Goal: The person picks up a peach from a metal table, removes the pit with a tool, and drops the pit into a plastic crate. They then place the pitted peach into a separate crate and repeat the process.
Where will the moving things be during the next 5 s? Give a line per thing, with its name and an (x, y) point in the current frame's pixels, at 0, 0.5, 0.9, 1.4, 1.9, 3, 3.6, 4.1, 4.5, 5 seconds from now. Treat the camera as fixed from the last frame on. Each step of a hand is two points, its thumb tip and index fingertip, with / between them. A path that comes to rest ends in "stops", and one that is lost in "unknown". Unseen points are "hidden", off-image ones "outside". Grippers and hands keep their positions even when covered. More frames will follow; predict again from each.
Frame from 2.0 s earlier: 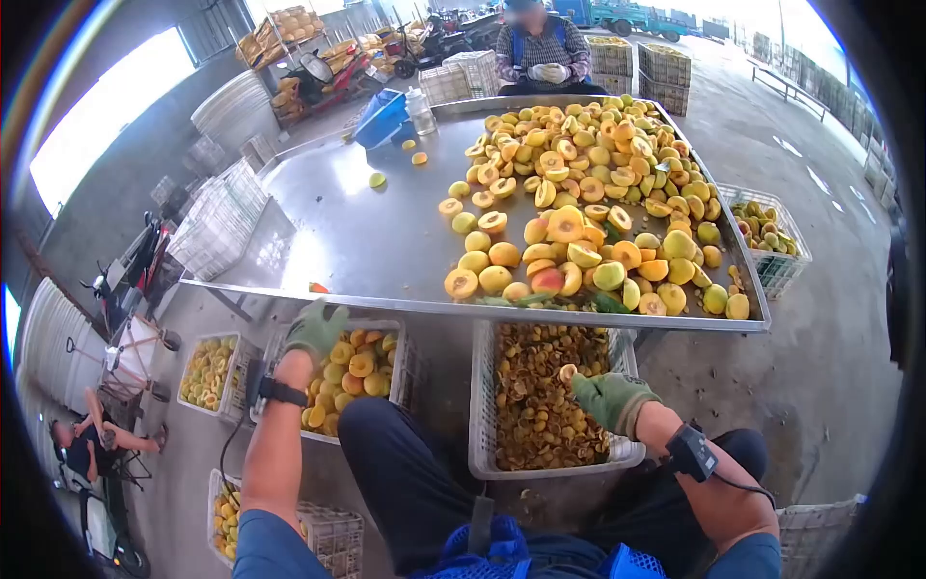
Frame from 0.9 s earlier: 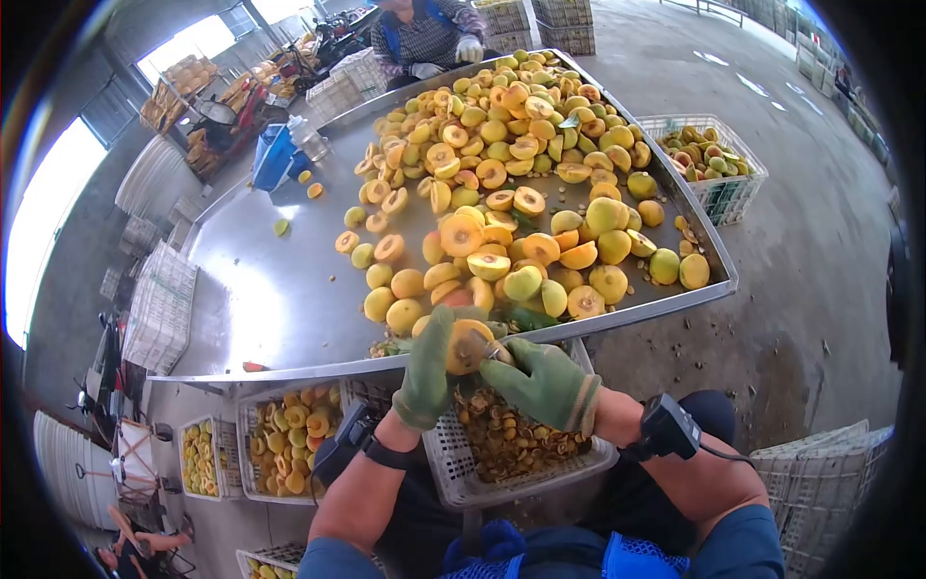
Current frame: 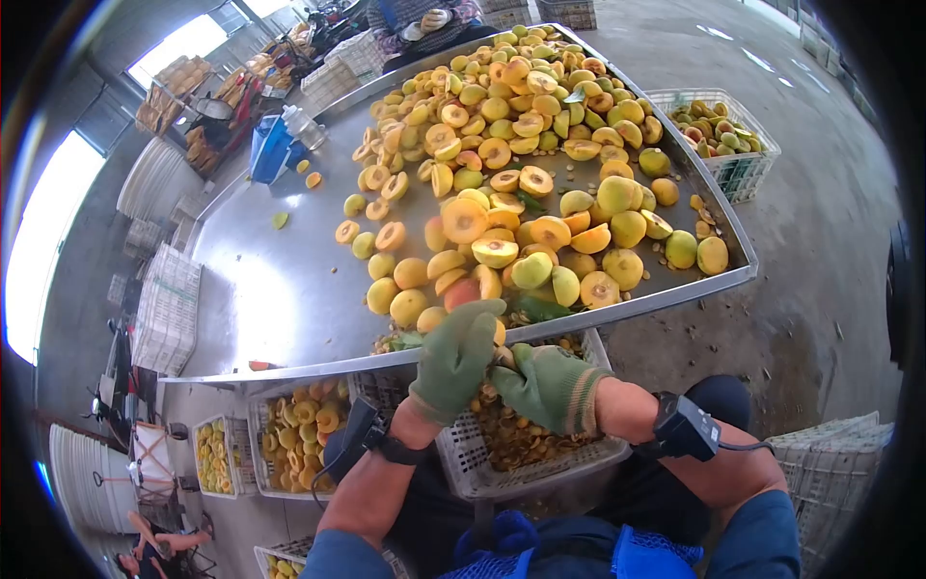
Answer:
metal pitting tool: (502, 356) (512, 369) (508, 362) (502, 396) (488, 443) (506, 443) (498, 360) (509, 327) (509, 333) (500, 349)
yellow peach half: (493, 333) (510, 354) (482, 344) (488, 380) (486, 425) hidden hidden hidden hidden hidden
yellow peach half: (382, 297) (382, 297) (382, 297) (382, 297) (382, 297) (382, 297) (365, 288) (484, 319) (469, 326) (478, 339)
left hand: (486, 324)/(495, 310) (504, 344)/(512, 328) (485, 344)/(495, 303) (498, 369)/(519, 347) (463, 415)/(484, 380) (289, 350)/(292, 340) (368, 303)/(368, 279) (461, 325)/(481, 285) (449, 311)/(479, 294) (452, 322)/(476, 304)
right hand: (493, 376)/(502, 375) (508, 390)/(514, 379) (496, 378)/(514, 404) (496, 412)/(518, 449) (478, 463)/(499, 493) (500, 466)/(523, 458) (479, 385)/(486, 389) (503, 349)/(518, 343) (503, 346)/(519, 338) (501, 374)/(512, 363)

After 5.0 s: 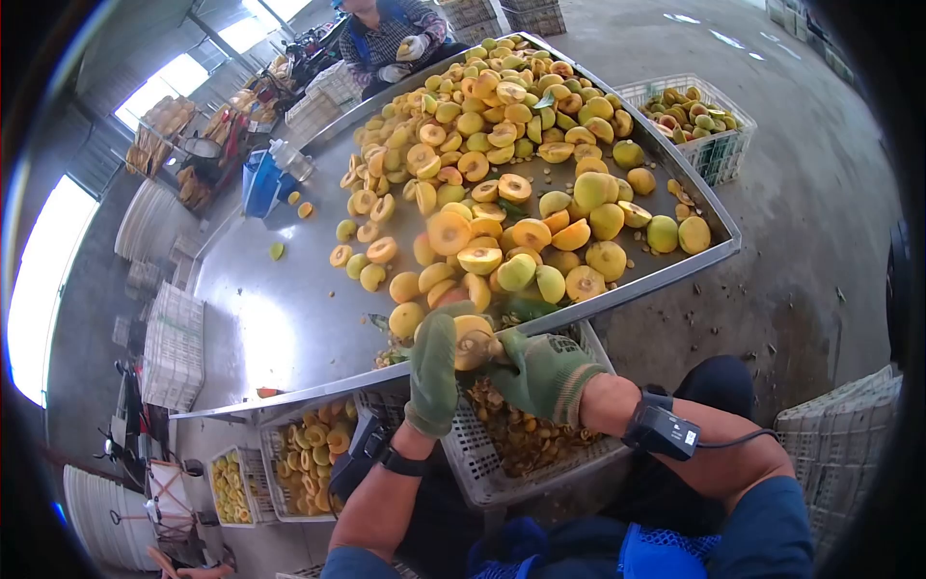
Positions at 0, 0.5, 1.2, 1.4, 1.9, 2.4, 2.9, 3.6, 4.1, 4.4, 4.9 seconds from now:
metal pitting tool: (489, 347) (496, 353) (488, 368) (491, 364) (488, 371) (490, 375) (507, 388) (492, 415) (510, 469) (505, 450) (497, 369)
yellow peach half: (469, 342) (479, 348) (468, 354) (473, 349) (470, 356) (472, 356) (499, 358) (462, 380) hidden hidden hidden
yellow peach half: (407, 320) (407, 320) (407, 320) (407, 320) (407, 320) (407, 320) (407, 320) (407, 320) (407, 320) (407, 320) (378, 312)
left hand: (440, 326)/(463, 308) (448, 333)/(474, 311) (461, 344)/(464, 321) (464, 341)/(471, 321) (461, 341)/(468, 324) (452, 344)/(455, 323) (478, 362)/(488, 328) (431, 363)/(462, 327) (315, 419)/(308, 409) (357, 341)/(347, 341) (386, 333)/(394, 310)
right hand: (492, 371)/(503, 361) (498, 378)/(509, 369) (479, 394)/(474, 391) (488, 390)/(487, 383) (483, 397)/(479, 390) (478, 401)/(479, 406) (500, 416)/(508, 449) (506, 432)/(527, 482) (496, 503)/(529, 492) (502, 474)/(519, 455) (491, 395)/(500, 388)

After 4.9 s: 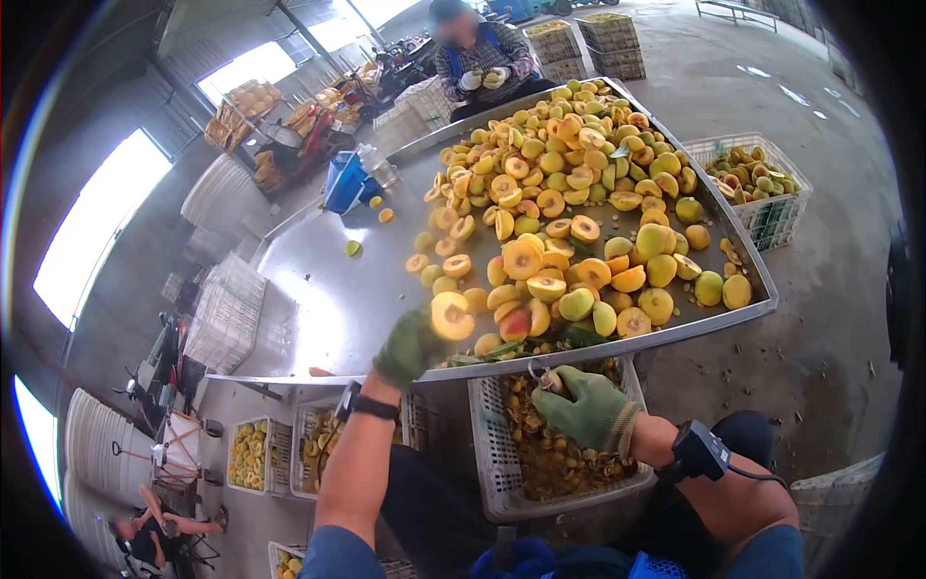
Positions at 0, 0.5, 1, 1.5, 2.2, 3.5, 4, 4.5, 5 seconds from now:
metal pitting tool: (547, 379) (557, 354) (542, 370) (553, 367) (555, 377) (552, 394) (558, 395) (562, 402) (520, 430)
yellow peach half: (451, 316) (528, 345) (526, 364) (539, 369) (539, 374) (536, 376) (545, 376) (552, 379) (530, 390)
left hand: (459, 333)/(467, 316) (514, 345)/(533, 323) (522, 346)/(546, 341) (544, 380)/(555, 341) (544, 361)/(560, 360) (543, 366)/(555, 350) (553, 367)/(569, 351) (548, 384)/(566, 347) (518, 395)/(533, 349)
right hand: (538, 400)/(546, 397) (546, 366)/(559, 370) (533, 387)/(538, 385) (546, 379)/(560, 377) (550, 390)/(560, 383) (537, 410)/(550, 427) (543, 414)/(556, 431) (545, 415)/(553, 440) (537, 425)/(544, 468)

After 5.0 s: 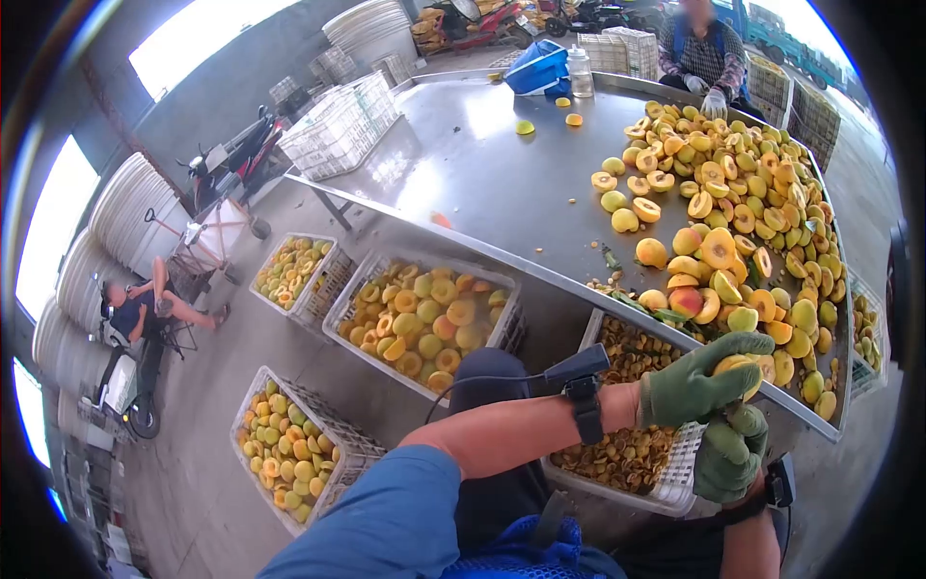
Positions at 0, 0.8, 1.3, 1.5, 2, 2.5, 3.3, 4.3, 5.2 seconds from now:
metal pitting tool: (731, 410) (665, 450) (678, 449) (679, 439) (680, 448) (706, 424) (742, 353) (715, 373) (743, 417)
yellow peach half: (739, 376) (469, 283) (409, 301) (532, 320) (555, 330) hidden hidden hidden hidden
yellow peach half: (653, 300) (653, 300) (653, 300) (653, 300) (653, 300) (653, 300) (696, 315) (698, 360) (707, 381)
left hand: (749, 377)/(764, 343) (454, 244)/(488, 267) (393, 282)/(416, 294) (547, 300)/(557, 308) (567, 309)/(578, 320) (652, 286)/(645, 278) (730, 304)/(732, 309) (724, 344)/(726, 348) (737, 394)/(737, 359)
right hand: (742, 413)/(739, 457) (658, 458)/(650, 475) (662, 454)/(667, 472) (666, 450)/(670, 473) (665, 459)/(677, 465) (696, 440)/(692, 441) (737, 368)/(737, 370) (707, 390)/(713, 381) (732, 441)/(718, 459)

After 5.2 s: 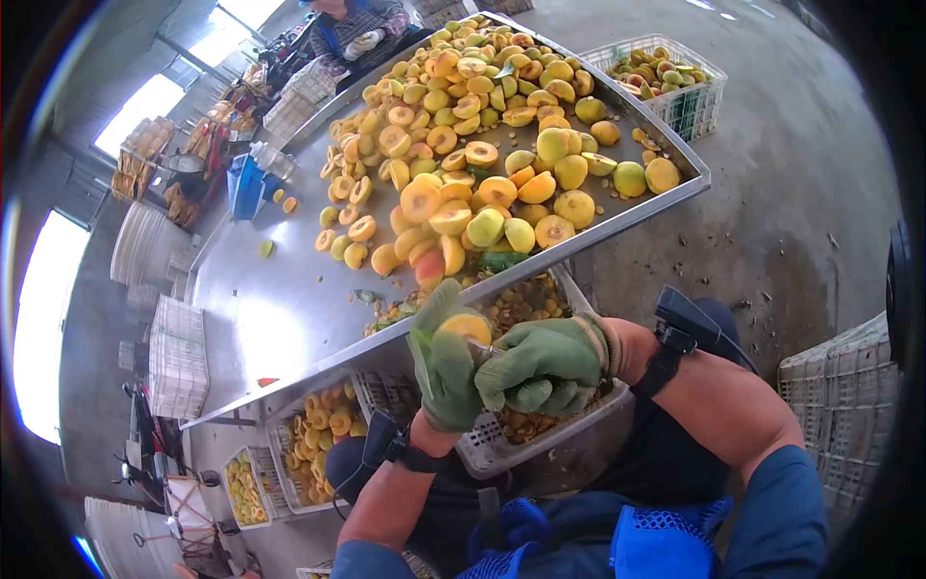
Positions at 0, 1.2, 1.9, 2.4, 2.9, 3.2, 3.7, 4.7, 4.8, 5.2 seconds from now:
metal pitting tool: (485, 350) (507, 422) (492, 333) (467, 299) (478, 305) (482, 305) (479, 317) (486, 324) (483, 325) (493, 328)
orange-yellow peach half: (386, 259) (386, 259) (373, 260) (437, 294) (462, 302) (467, 311) (463, 314) (469, 306) (468, 305) (475, 314)
left hand: (451, 345)/(454, 297) (281, 428)/(275, 425) (367, 251)/(371, 245) (405, 284)/(427, 259) (448, 277)/(461, 268) (459, 286)/(472, 279) (450, 290)/(462, 281) (462, 292)/(462, 277) (460, 294)/(458, 277) (466, 315)/(469, 281)
right hand: (487, 385)/(503, 403) (501, 441)/(533, 446) (482, 351)/(496, 349) (461, 319)/(473, 311) (477, 326)/(490, 312) (487, 323)/(498, 307) (477, 335)/(483, 329) (478, 344)/(483, 345) (478, 347)/(482, 347) (493, 362)/(500, 381)

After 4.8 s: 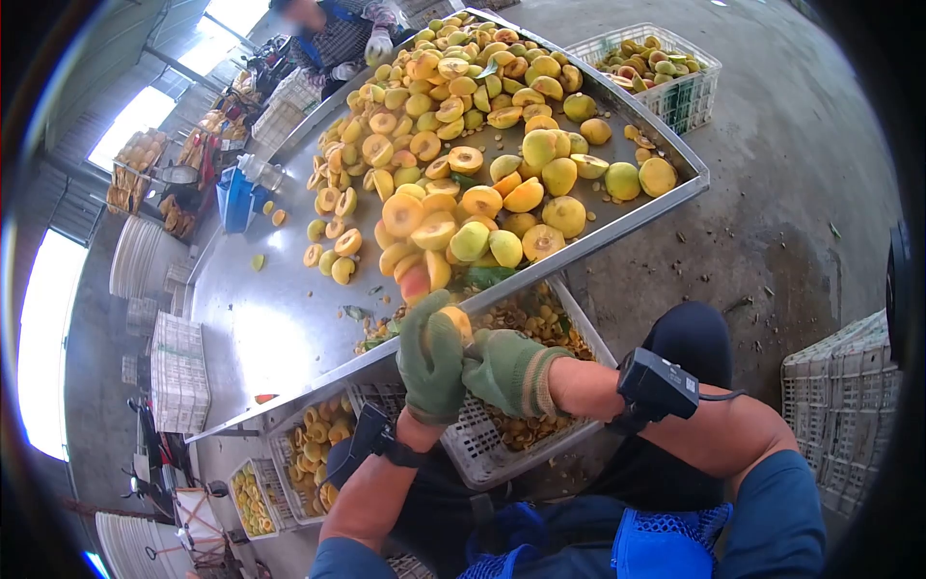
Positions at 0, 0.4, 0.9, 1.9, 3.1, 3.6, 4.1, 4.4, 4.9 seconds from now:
metal pitting tool: (469, 347) (472, 362) (463, 410) (511, 484) (475, 404) (479, 395) (450, 391) (465, 388) (481, 388)
orange-yellow peach half: (453, 326) (463, 339) (376, 367) hidden hidden hidden hidden hidden hidden
left hand: (440, 322)/(439, 301) (444, 347)/(448, 309) (359, 334)/(404, 308) (285, 440)/(281, 443) (306, 438)/(292, 429) (298, 488)/(286, 489) (307, 449)/(285, 442) (284, 441)/(277, 444) (295, 446)/(280, 436)
right hand: (464, 371)/(469, 370) (472, 398)/(481, 415) (457, 432)/(471, 455) (513, 503)/(517, 501) (465, 417)/(489, 418) (483, 413)/(485, 416) (446, 404)/(464, 406) (464, 405)/(480, 411) (475, 404)/(498, 412)

